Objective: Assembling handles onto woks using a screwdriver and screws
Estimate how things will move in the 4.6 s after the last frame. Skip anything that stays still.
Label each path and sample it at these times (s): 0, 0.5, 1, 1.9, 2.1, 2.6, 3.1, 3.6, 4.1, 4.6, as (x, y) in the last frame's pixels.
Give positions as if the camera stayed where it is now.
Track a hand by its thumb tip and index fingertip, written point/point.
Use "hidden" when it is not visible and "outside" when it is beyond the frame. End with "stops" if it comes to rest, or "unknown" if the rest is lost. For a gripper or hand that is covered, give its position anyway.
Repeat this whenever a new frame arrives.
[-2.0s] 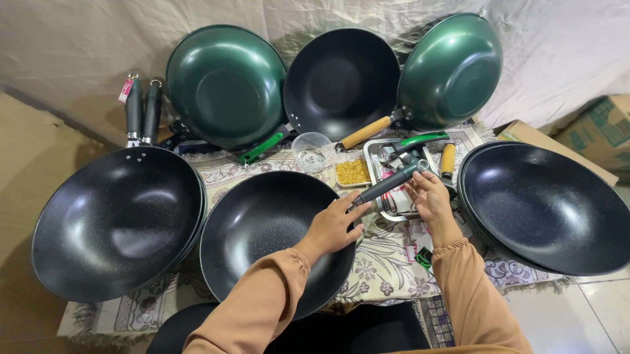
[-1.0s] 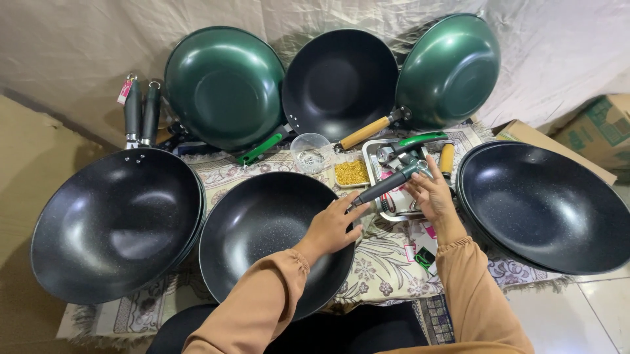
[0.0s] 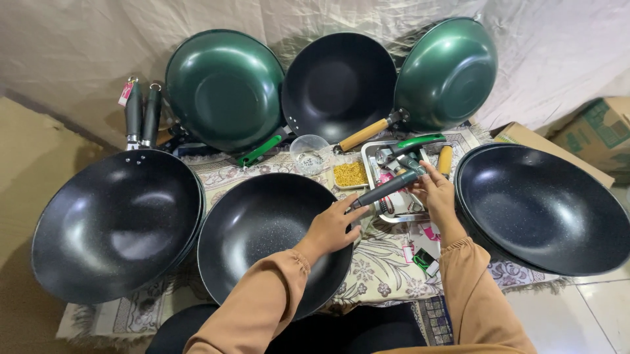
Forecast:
right hand: (426, 175)/(424, 160) (421, 177)/(420, 159) (414, 180)/(410, 166) (424, 170)/(416, 167) (423, 168)/(413, 166) (418, 171)/(422, 165) (417, 172)/(422, 174) (414, 172)/(423, 175) (411, 172)/(420, 163) (411, 172)/(425, 158)

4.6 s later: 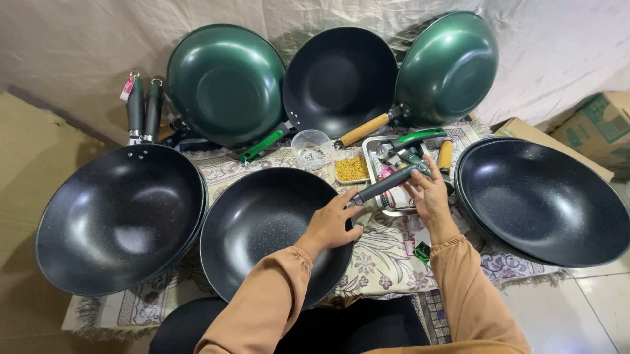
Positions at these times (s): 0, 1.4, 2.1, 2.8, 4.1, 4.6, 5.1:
right hand: (412, 169)/(425, 155) (409, 172)/(420, 166) (410, 172)/(428, 168) (407, 173)/(422, 155) (432, 167)/(425, 172) (424, 166)/(424, 172) (423, 165)/(426, 171)

